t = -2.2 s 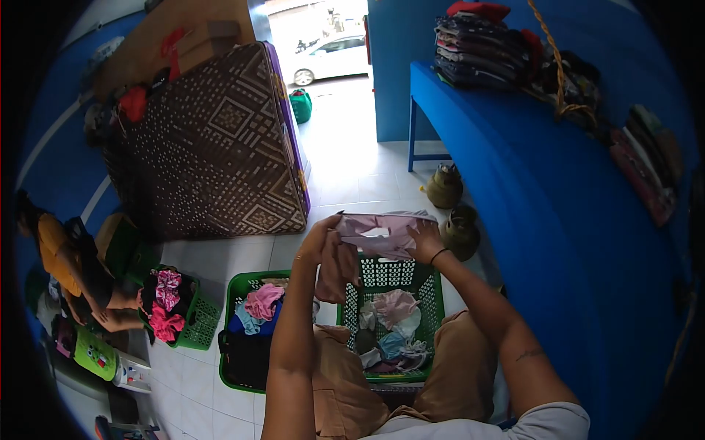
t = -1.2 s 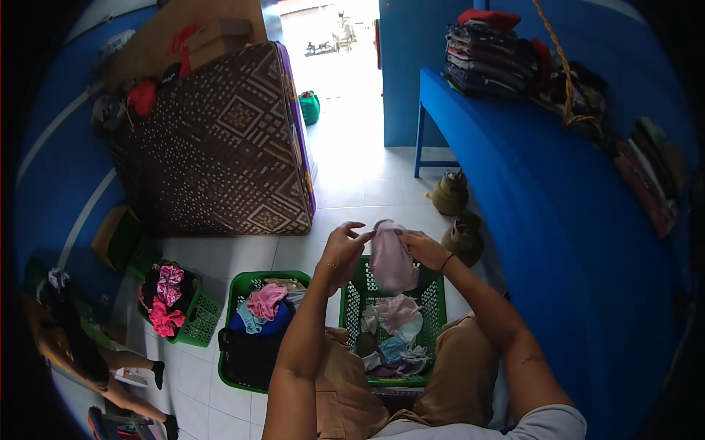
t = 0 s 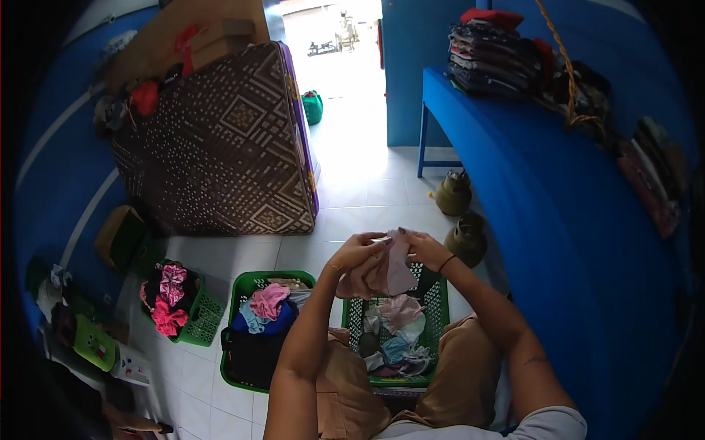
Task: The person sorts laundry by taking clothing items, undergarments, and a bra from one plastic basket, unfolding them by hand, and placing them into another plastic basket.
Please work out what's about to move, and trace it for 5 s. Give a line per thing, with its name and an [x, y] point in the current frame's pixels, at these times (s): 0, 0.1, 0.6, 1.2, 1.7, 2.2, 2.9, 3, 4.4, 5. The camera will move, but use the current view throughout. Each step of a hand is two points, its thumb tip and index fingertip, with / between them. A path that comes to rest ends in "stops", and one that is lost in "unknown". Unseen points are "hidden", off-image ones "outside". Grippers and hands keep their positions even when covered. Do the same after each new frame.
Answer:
pale pink underwear: [399, 262] [403, 253] [404, 235] [390, 236] [384, 243] [243, 281] [252, 314] stops
tan-pink underwear: [362, 278] [362, 279] [352, 275] [360, 284] [341, 279] [286, 277] [340, 271] [349, 273] [387, 260] [379, 267]
left hand: [385, 244]/[386, 242] [387, 252]/[388, 248] [359, 241]/[356, 239] [354, 220]/[367, 223] [335, 218]/[354, 227] [279, 230]/[296, 231] [325, 222]/[336, 218] [336, 219]/[346, 213] [373, 244]/[375, 237] [391, 242]/[392, 227]
right hand: [403, 237]/[395, 242] [408, 229]/[399, 232] [454, 207]/[438, 209] [425, 217]/[412, 223] [428, 225]/[420, 229] [412, 246]/[407, 248] [379, 267]/[374, 256] [376, 273]/[371, 265] [400, 244]/[397, 231] [387, 253]/[380, 248]

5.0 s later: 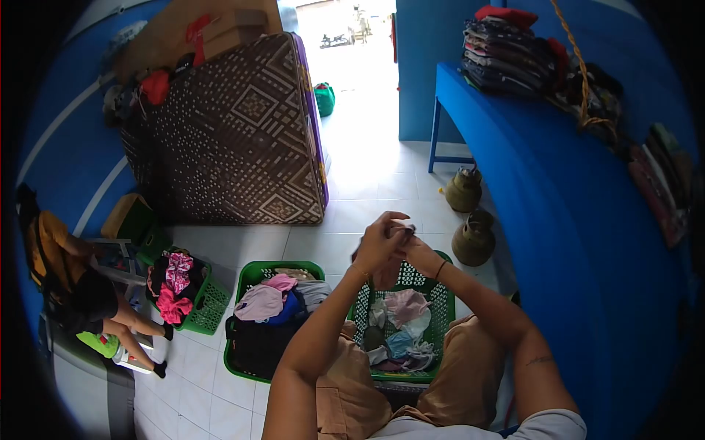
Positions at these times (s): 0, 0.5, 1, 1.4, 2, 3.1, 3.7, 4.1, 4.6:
tan-pink underwear: [389, 260] [418, 231] [396, 246] [376, 267] [397, 239] [402, 247] [377, 246] [398, 240] [400, 237]
left hand: [403, 235]/[404, 220] [382, 231]/[384, 226] [384, 222]/[391, 212] [395, 235]/[398, 217] [375, 222]/[387, 221] [382, 252]/[386, 247] [383, 231]/[393, 210] [372, 226]/[376, 204] [376, 232]/[380, 218]
right hand: [398, 245]/[390, 241] [420, 220]/[410, 217] [405, 244]/[394, 243] [398, 247]/[392, 247] [433, 214]/[426, 209] [428, 216]/[421, 218] [393, 269]/[391, 269] [420, 233]/[411, 238] [419, 234]/[405, 218]

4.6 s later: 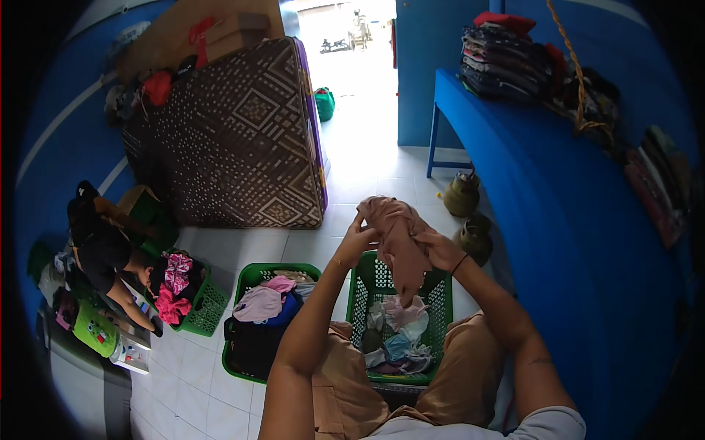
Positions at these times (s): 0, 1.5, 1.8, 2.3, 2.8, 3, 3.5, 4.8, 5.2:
tan-pink underwear: [399, 240] [387, 244] [377, 256] [302, 297] stops
white bra: [415, 359] [415, 359] [415, 359] [415, 359] [415, 359] [415, 359] [415, 357] [427, 305] [422, 314]
left hand: [376, 232]/[379, 219] [345, 212]/[364, 221] [314, 216]/[328, 218] [275, 227]/[280, 223] [286, 235]/[287, 228] [325, 243]/[326, 238] [353, 275]/[351, 261] [372, 351]/[365, 349] [378, 340]/[375, 336]
right hand: [418, 234]/[404, 219] [429, 225]/[422, 229] [430, 238]/[424, 239] [420, 255]/[417, 255] [418, 282]/[415, 278] [428, 293]/[428, 288] [416, 347]/[422, 343] [441, 299]/[442, 294] [430, 307]/[428, 304]

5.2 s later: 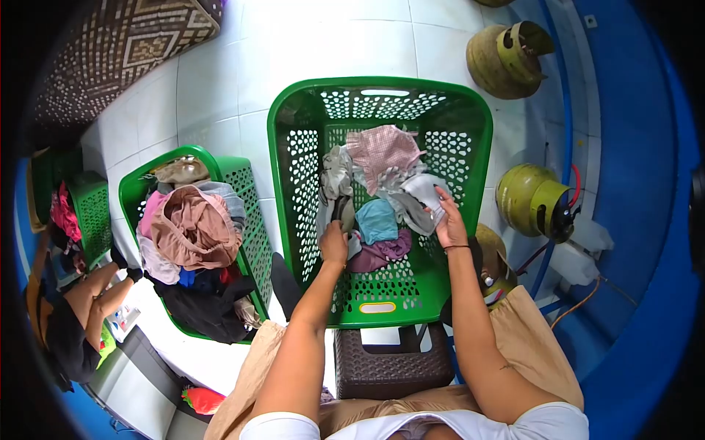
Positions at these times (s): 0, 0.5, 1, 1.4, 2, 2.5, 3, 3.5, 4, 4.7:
olive green bra: [343, 216] [352, 214] [402, 207] [414, 200] [423, 196] [421, 194] [420, 195] [418, 220] [432, 246] hidden
mauve bra: [380, 253] [380, 253] [380, 253] [380, 253] [375, 251] [378, 249] [379, 248] [370, 246] [366, 288] hidden
small white sock: [352, 245] [352, 245] [352, 245] [349, 239] [339, 135] stops
left hand: [345, 235]/[339, 225] [369, 226]/[365, 224] [400, 230]/[400, 228] [350, 242]/[337, 236] [352, 238]/[347, 242] [351, 248]/[337, 260] [355, 233]/[351, 238] [361, 249]/[360, 241] [345, 270]/[349, 249] unknown
right hand: [439, 203]/[436, 188] [440, 205]/[434, 196] [425, 214]/[411, 211] [429, 207]/[424, 202] [436, 205]/[441, 199] [434, 208]/[442, 200] [433, 211]/[441, 202] [424, 232]/[428, 220] [448, 245]/[442, 226] unknown

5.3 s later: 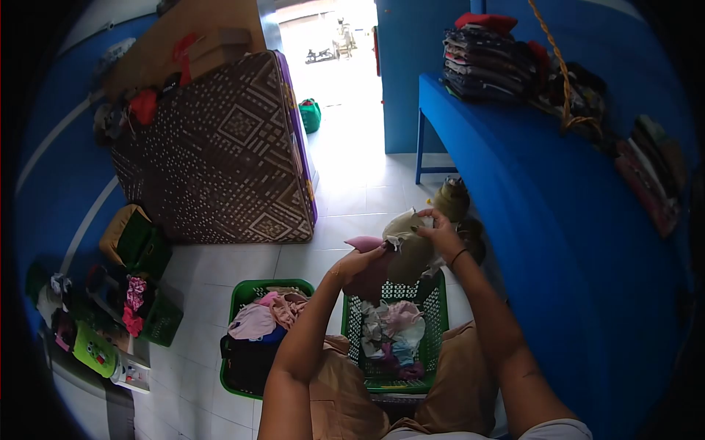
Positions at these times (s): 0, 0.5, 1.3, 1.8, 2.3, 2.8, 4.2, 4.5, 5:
white bra: [428, 264] [427, 281] [431, 249] [446, 254] [395, 267] [395, 267] [394, 260] [398, 254] [395, 266]
olive green bra: [409, 246] [396, 254] [376, 250] [354, 254] [378, 280] [378, 277] [387, 223] [383, 229] [375, 240]
mauve bra: [368, 267] [379, 288] [365, 283] [316, 245] hidden hidden hidden hidden [359, 241]
left hand: [370, 234]/[383, 239] [373, 229]/[391, 235] [358, 230]/[367, 230] [340, 228]/[348, 226] [392, 255]/[397, 258] [390, 248]/[397, 252] [384, 238]/[382, 246] [375, 225]/[377, 232] [366, 248]/[367, 224]
right hand: [419, 228]/[421, 213] [409, 234]/[412, 218] [440, 227]/[438, 208] [447, 236]/[450, 209] [400, 245]/[412, 210] [401, 240]/[412, 217] [400, 235]/[408, 239] [408, 230]/[406, 232] [405, 256]/[395, 242]

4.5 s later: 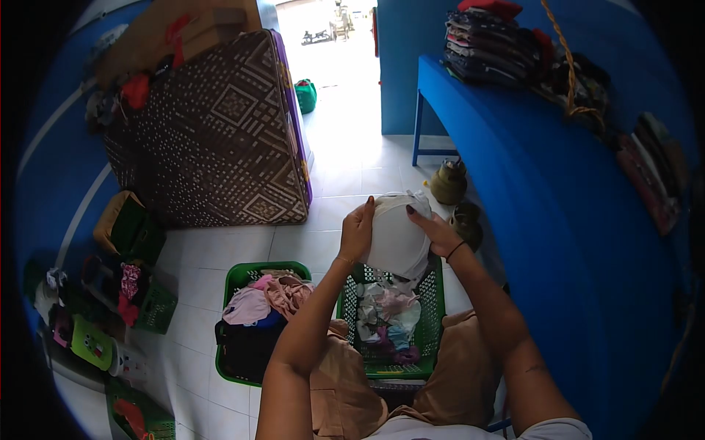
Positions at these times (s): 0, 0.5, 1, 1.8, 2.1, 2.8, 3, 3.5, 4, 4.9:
white bra: [398, 236] [394, 249] [392, 232] [388, 207] [385, 207] [408, 185] [397, 194] [390, 201] [296, 197] [238, 278]
olive green bra: [382, 210] [374, 222] [385, 192] [371, 168] [372, 166] [396, 223] [386, 221] hidden hidden hidden
mauve bra: hidden [357, 223] [355, 209] [352, 186] [349, 184] [382, 213] [372, 212] [363, 207] [264, 183] [236, 283]
left hand: [374, 206]/[375, 213] [365, 230]/[365, 205] [353, 203]/[378, 203] [365, 219]/[377, 212] [356, 208]/[369, 201] [397, 245]/[390, 225] [399, 241]/[390, 220] [385, 223]/[390, 214] [303, 209]/[308, 210] [245, 288]/[250, 293]
right hand: [409, 212]/[406, 214] [405, 239]/[395, 224] [409, 215]/[409, 202] [421, 196]/[434, 179] [405, 226]/[396, 217] [419, 199]/[410, 196] [415, 204]/[403, 200] [402, 221]/[396, 218] [404, 224]/[397, 221] [442, 225]/[441, 224]

